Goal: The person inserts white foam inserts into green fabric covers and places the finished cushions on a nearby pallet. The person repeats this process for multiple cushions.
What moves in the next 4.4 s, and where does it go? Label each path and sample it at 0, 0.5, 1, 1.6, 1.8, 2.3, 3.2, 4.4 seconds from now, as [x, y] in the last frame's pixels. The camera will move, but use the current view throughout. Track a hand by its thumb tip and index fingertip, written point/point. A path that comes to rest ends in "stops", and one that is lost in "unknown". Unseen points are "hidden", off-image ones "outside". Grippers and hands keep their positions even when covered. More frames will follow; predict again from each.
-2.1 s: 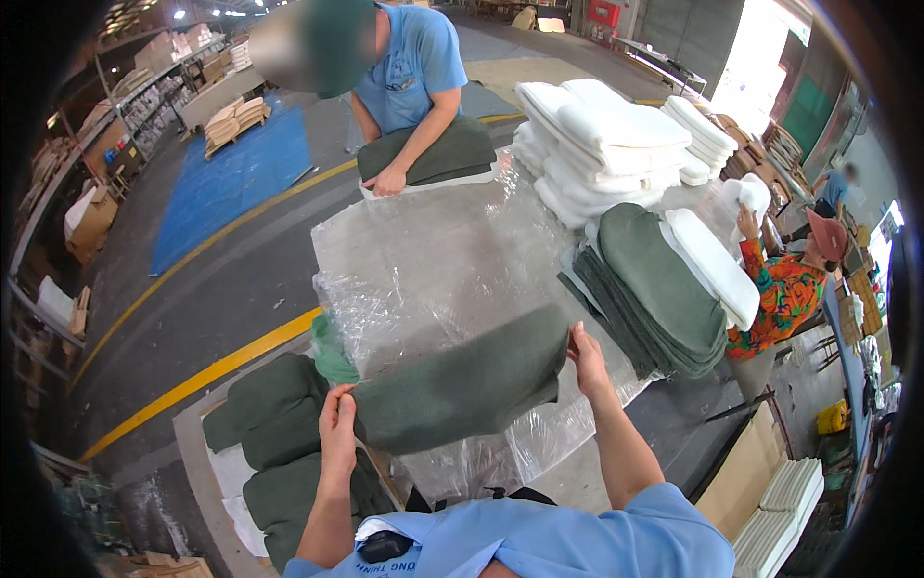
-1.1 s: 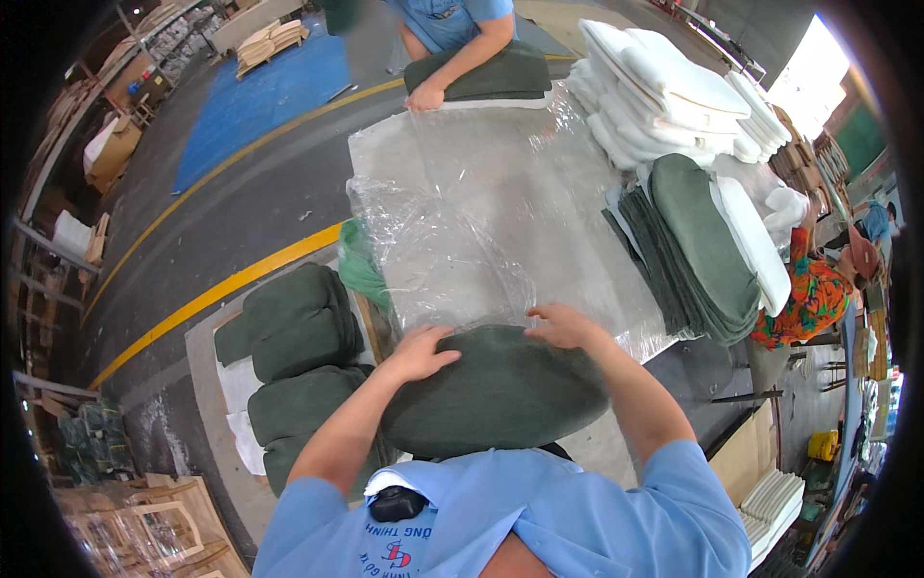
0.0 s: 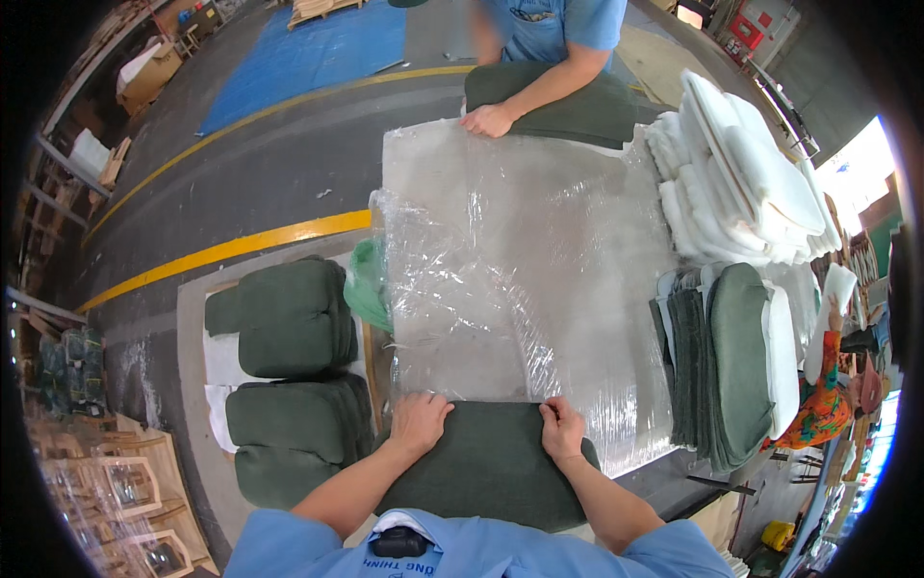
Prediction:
green covered cushion: [488, 462] [488, 462] [485, 468] [487, 463] [495, 450] [511, 406] [522, 409] [522, 413]
left hand: [452, 408]/[439, 410] [468, 450]/[469, 434] [469, 455]/[465, 424] [407, 429]/[383, 421] [390, 407]/[390, 404] [439, 448]/[443, 440] [457, 482]/[482, 508] [542, 350]/[539, 311]
right hand: [542, 407]/[545, 405] [510, 449]/[513, 421] [492, 464]/[499, 430] [580, 440]/[579, 442] [604, 411]/[601, 402] [550, 381]/[591, 354] [452, 479]/[453, 442] [513, 490]/[543, 468]

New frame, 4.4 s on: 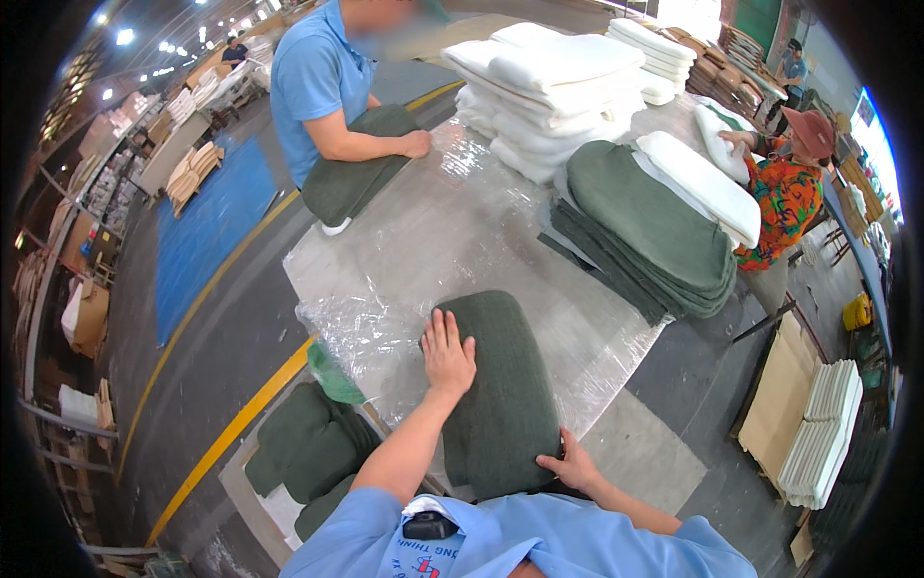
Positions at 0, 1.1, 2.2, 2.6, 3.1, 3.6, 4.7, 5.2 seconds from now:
green covered cushion: [495, 393] [473, 426] [423, 469] [445, 451] [546, 385] [553, 384] [567, 397] [549, 379]
left hand: [473, 337]/[449, 310] [392, 317]/[446, 313] [298, 457]/[299, 466] [309, 466]/[321, 476] [513, 478]/[495, 440] [536, 482]/[518, 439] [545, 344]/[557, 355] [538, 323]/[552, 334]
right hand: [536, 459]/[558, 427] [522, 520]/[509, 420] [558, 381]/[546, 378] [561, 377]/[530, 381] [591, 262]/[570, 263] [572, 290]/[568, 272] [591, 304]/[579, 309] [557, 316]/[551, 320]

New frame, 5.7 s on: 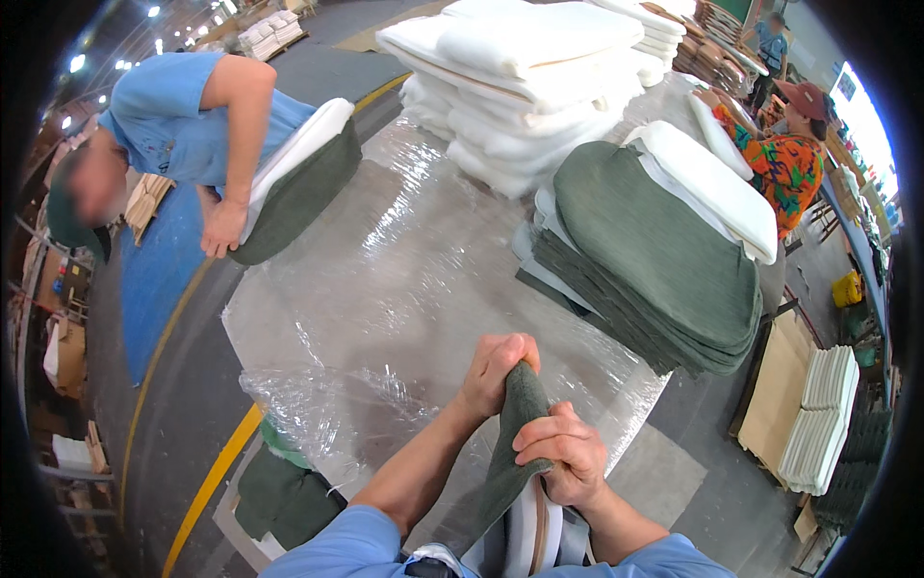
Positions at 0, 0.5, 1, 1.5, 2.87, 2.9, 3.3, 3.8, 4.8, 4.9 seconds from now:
green covered cushion: [525, 488] [536, 473] [516, 465] [520, 462] [523, 465] [522, 466] [513, 516] [479, 557] outside outside
left hand: [515, 339]/[525, 376] [485, 384]/[516, 351] outside/[461, 542] [440, 555]/[445, 530] [472, 520]/[444, 501] [474, 523]/[447, 501] outside/[436, 556] outside outside outside
right hand: [523, 460]/[520, 459] [553, 386]/[545, 387] [545, 331]/[548, 329] [590, 355]/[585, 346] [522, 541]/[496, 515] [523, 533]/[499, 505] [519, 530]/[491, 473] outside/[429, 563] outside outside

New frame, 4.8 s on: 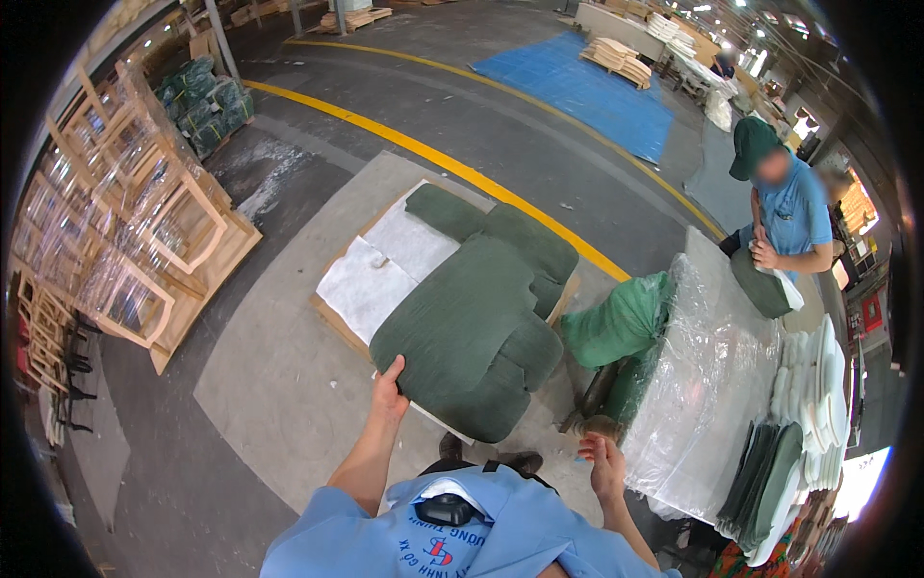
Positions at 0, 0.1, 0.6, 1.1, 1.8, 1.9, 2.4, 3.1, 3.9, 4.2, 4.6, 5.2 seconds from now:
green covered cushion: [450, 325] [446, 324] [484, 337] stops
white foam insert: [772, 517] [772, 517] [772, 517] [772, 517] [772, 517] [772, 517] [772, 517] [775, 507] [750, 477] [692, 456] [665, 444] [663, 449]
left hand: [403, 353]/[400, 343] [403, 359]/[399, 356] [436, 404]/[430, 411] [533, 437]/[525, 437] [633, 493]/[629, 488] [649, 480]/[646, 475] [679, 462]/[676, 456] [705, 489]/[699, 481] [739, 405]/[729, 403] [676, 383]/[665, 395] [635, 380]/[631, 391] [631, 380]/[621, 397]
right hand: [599, 436]/[586, 434] [584, 435]/[573, 435] [580, 530]/[575, 535] [599, 536]/[596, 534] [879, 393]/[883, 386] [879, 398]/[881, 397] [755, 575]/[751, 575] [772, 543]/[767, 544] [749, 549]/[748, 541] [711, 518]/[708, 505] [689, 503]/[676, 494] [686, 516]/[664, 505]

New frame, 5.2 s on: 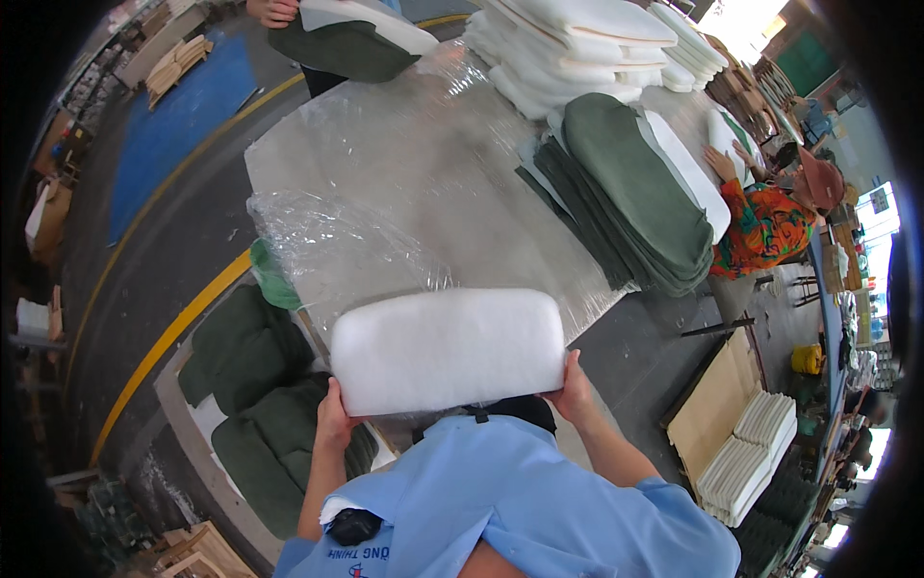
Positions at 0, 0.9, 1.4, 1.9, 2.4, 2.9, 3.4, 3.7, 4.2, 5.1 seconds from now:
white foam insert: [448, 350] [456, 345] [454, 352] [454, 353] [448, 360] [431, 396] [425, 389] stops
green fabric cover: [638, 181] [638, 181] [638, 181] [638, 177] [654, 175] [598, 160] [454, 260] [460, 237] [527, 320] [547, 327]
left hand: [328, 374]/[351, 381] [315, 339]/[332, 346] [458, 380]/[456, 333] [449, 374]/[450, 340] [433, 379]/[439, 358] [424, 411]/[429, 398] [423, 357]/[412, 318] [392, 301]/[393, 290] [456, 338]/[479, 315] [511, 351]/[540, 311]
right hand: [575, 346]/[541, 355] [599, 305]/[558, 316] [572, 298]/[557, 305] [570, 166]/[583, 146] [625, 136]/[623, 127] [685, 128]/[671, 122] [545, 207]/[530, 179] [572, 237]/[568, 214] [602, 306]/[603, 291] [609, 295]/[614, 287]

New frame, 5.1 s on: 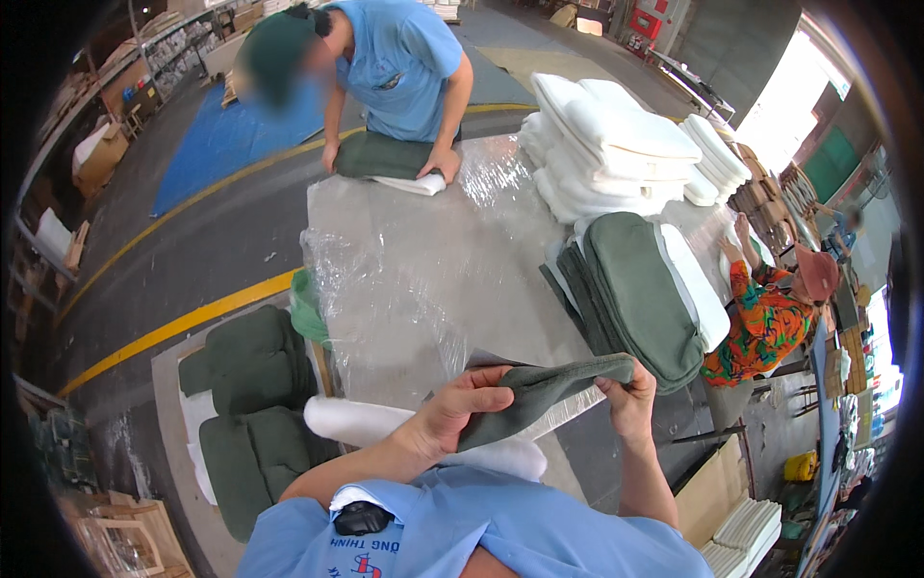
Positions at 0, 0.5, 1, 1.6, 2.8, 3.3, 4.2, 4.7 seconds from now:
green fabric cover: [537, 396] [534, 401] [505, 298] [538, 362] [523, 350] [476, 383] [414, 406] [387, 404]
left hand: [505, 398]/[533, 377] [496, 391]/[531, 383] [424, 306]/[457, 297] [474, 411]/[505, 381] [430, 369]/[454, 342] [397, 373]/[411, 363] [359, 420]/[382, 400] [317, 410]/[327, 403]
right hand: [594, 378]/[599, 372] [578, 366]/[581, 357] [608, 270]/[593, 264] [554, 228]/[551, 230] [602, 345]/[599, 328] [428, 319]/[425, 325] [349, 387]/[353, 388] [333, 384]/[335, 379]

